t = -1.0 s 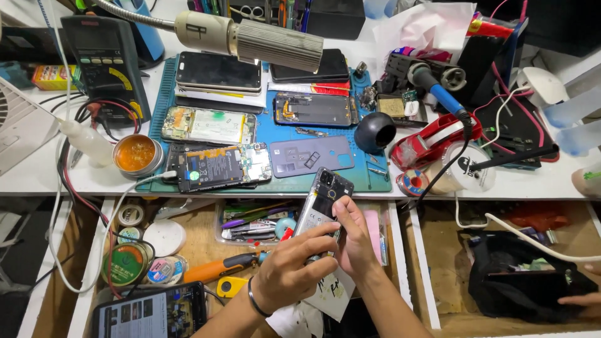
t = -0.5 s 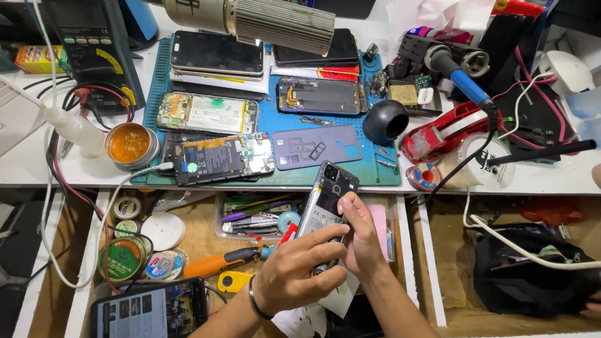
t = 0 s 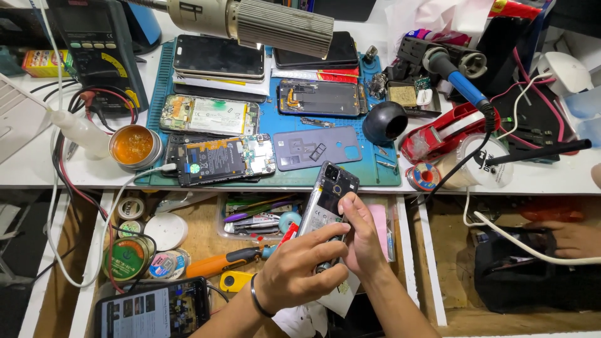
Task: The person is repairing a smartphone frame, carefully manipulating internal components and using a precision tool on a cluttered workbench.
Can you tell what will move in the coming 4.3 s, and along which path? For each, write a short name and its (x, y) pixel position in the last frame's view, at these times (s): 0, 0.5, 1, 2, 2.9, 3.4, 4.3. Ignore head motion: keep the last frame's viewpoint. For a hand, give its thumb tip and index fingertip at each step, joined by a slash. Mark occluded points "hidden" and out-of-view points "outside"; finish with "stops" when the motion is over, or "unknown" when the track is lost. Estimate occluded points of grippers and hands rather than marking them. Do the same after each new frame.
opened smartphone with exposed battery: (324, 211) (325, 212) (324, 214) (328, 219) (323, 224) stops
left hand: (341, 262)/(338, 269) (346, 263)/(343, 269) (345, 263)/(344, 271) (310, 241)/(315, 243) (301, 223)/(303, 210) (304, 227)/(303, 215) (306, 233)/(307, 223)
right hand: (345, 199)/(347, 215) (345, 199)/(347, 216) (345, 199)/(348, 215) (346, 199)/(344, 219) (339, 204)/(339, 223) (336, 204)/(339, 220) (335, 206)/(337, 220)

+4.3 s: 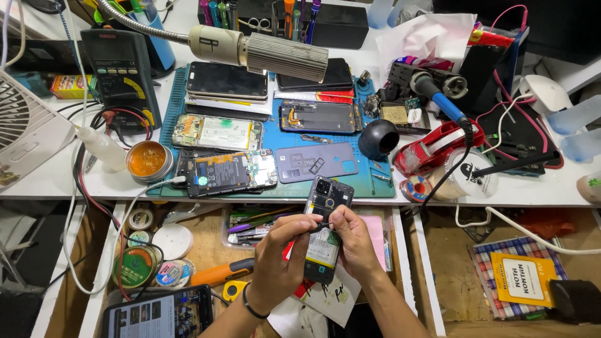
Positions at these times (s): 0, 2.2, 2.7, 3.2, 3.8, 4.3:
black precision screwdriver: (310, 226) (242, 233) hidden hidden (287, 214) (313, 231)
left hand: (307, 235)/(308, 225) (281, 249)/(270, 180) unknown
right hand: (333, 215)/(336, 229) (330, 221)/(335, 237) (331, 219)/(334, 235) (330, 220)/(334, 237) (330, 221)/(332, 237) (355, 210)/(345, 231)

